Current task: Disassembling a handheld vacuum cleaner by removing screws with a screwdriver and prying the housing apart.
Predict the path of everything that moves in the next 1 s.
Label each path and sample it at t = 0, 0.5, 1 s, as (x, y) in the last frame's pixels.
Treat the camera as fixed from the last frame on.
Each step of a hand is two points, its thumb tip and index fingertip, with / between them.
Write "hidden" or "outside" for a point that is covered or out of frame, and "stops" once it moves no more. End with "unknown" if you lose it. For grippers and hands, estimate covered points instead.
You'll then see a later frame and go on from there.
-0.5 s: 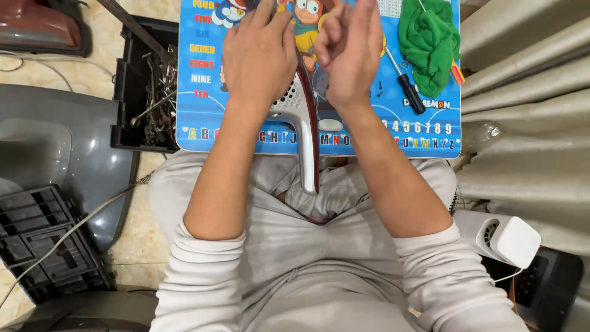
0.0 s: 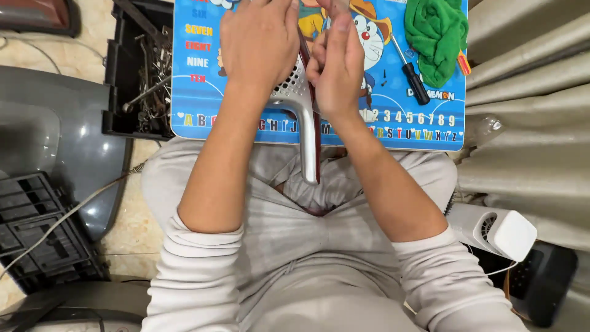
translucent plastic strip: (339, 7) (342, 37) (368, 39)
right hand: (344, 25)/outside (344, 60)/(324, 41) (356, 56)/(332, 56)

